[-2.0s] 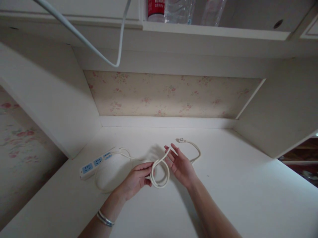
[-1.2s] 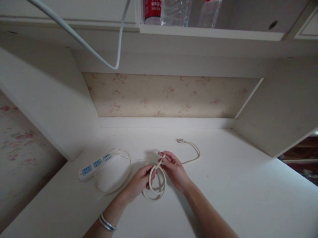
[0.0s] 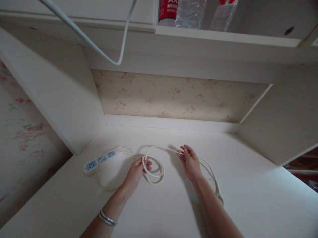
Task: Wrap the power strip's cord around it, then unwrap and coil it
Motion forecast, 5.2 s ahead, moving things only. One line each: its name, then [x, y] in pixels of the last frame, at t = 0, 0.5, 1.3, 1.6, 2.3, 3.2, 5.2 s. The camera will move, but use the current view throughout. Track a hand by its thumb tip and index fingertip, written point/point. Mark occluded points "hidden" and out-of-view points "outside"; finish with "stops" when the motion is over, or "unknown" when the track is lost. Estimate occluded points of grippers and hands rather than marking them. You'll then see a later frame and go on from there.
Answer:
white power strip with blue sockets and cord: [101, 161] [102, 161] [102, 162] [102, 161] [102, 161] [99, 163] [104, 138]
left hand: [148, 159]/[151, 159] [149, 161]/[150, 160] [158, 173]/[160, 172] [154, 169]/[155, 170] [142, 154]/[143, 158] [156, 148]/[156, 145] [104, 146]/[94, 144]
right hand: [185, 149]/[186, 146] [186, 149]/[187, 143] [160, 159]/[155, 156] [155, 172]/[153, 163] [190, 151]/[186, 154] [156, 171]/[150, 165] [236, 148]/[236, 143]

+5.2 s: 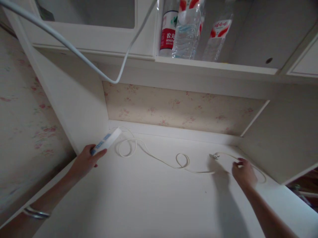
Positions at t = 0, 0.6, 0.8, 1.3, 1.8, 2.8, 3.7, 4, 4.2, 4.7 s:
white power strip with blue sockets and cord: [106, 142] [133, 145] [120, 137] [136, 142] [155, 165] [154, 180] [146, 164] [154, 174] [158, 186] [151, 168]
left hand: [106, 150]/[97, 147] [131, 154]/[123, 147] [124, 143]/[121, 147] [134, 149]/[135, 148] [149, 182]/[151, 166] [147, 187]/[152, 174] [141, 171]/[143, 160] [146, 183]/[152, 170] [148, 196]/[157, 181] [145, 179]/[146, 164]
right hand: [232, 161]/[233, 157] [162, 146]/[158, 143] [173, 157]/[169, 157] [172, 167]/[168, 161] [164, 152]/[170, 143] [155, 158]/[165, 161] [161, 175]/[166, 181] [157, 167]/[165, 173] [156, 153]/[163, 163] [163, 165]/[163, 174]

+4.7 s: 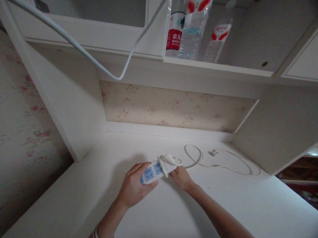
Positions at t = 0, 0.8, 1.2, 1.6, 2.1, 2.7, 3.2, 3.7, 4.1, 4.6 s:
white power strip with blue sockets and cord: [158, 169] [165, 182] [168, 191] [174, 194] [170, 184] [162, 172] [156, 166] [165, 181] [170, 189] [160, 172]
left hand: [154, 181]/[153, 166] [157, 192]/[161, 178] [159, 201]/[165, 182] [166, 209]/[172, 189] [163, 198]/[172, 184] [158, 188]/[166, 175] [153, 180]/[160, 166] [162, 192]/[170, 181] [165, 203]/[173, 196] [155, 184]/[159, 172]
right hand: [168, 166]/[168, 174] [161, 160]/[168, 166] [162, 154]/[169, 164] [165, 155]/[166, 168] [163, 155]/[160, 168] [162, 170]/[159, 175] [167, 179]/[170, 184] [162, 163]/[169, 167] [156, 154]/[163, 161] [164, 177]/[167, 178]

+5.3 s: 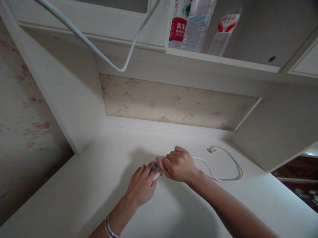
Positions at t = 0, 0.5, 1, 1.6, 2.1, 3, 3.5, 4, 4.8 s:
white power strip with blue sockets and cord: [158, 170] [170, 182] [159, 166] [165, 181] [167, 179] [154, 163] [171, 187] [161, 166] [167, 178]
left hand: [155, 178]/[160, 168] [163, 193]/[170, 188] [155, 178]/[160, 170] [161, 192]/[164, 188] [159, 192]/[160, 189] [150, 173]/[152, 172] [163, 198]/[165, 198] [155, 180]/[157, 180] [161, 187]/[162, 190]
right hand: [160, 158]/[168, 164] [154, 146]/[160, 153] [164, 165]/[168, 172] [156, 162]/[164, 167] unknown

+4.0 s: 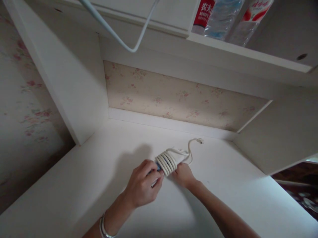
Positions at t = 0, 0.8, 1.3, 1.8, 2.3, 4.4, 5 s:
white power strip with blue sockets and cord: [166, 163] [173, 176] [176, 189] [167, 166] [156, 158] [162, 157] [161, 160]
left hand: [161, 178]/[163, 179] [166, 184]/[167, 188] [167, 197]/[164, 205] [160, 180]/[159, 185] [155, 166]/[156, 170] [157, 170]/[153, 150] [154, 169]/[155, 155]
right hand: [167, 165]/[171, 171] [161, 151]/[168, 157] [156, 149]/[163, 156] [164, 166]/[165, 171] [169, 166]/[174, 170] [167, 166]/[167, 173] [163, 184]/[157, 183]

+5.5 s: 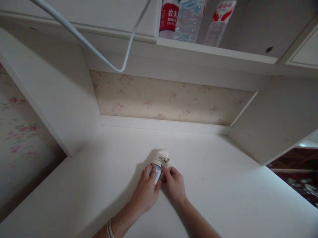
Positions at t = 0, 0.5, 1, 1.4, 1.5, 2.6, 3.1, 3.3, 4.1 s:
white power strip with blue sockets and cord: [160, 164] [161, 166] [160, 165] [156, 162] [155, 161] [164, 167] [166, 163] [173, 159] [206, 147]
left hand: [158, 181]/[157, 164] [165, 189]/[163, 170] [157, 182]/[156, 163] [151, 178]/[148, 158] [151, 177]/[146, 157] [166, 190]/[166, 172] [167, 192]/[174, 183] [169, 196]/[180, 184] [168, 193]/[171, 187]

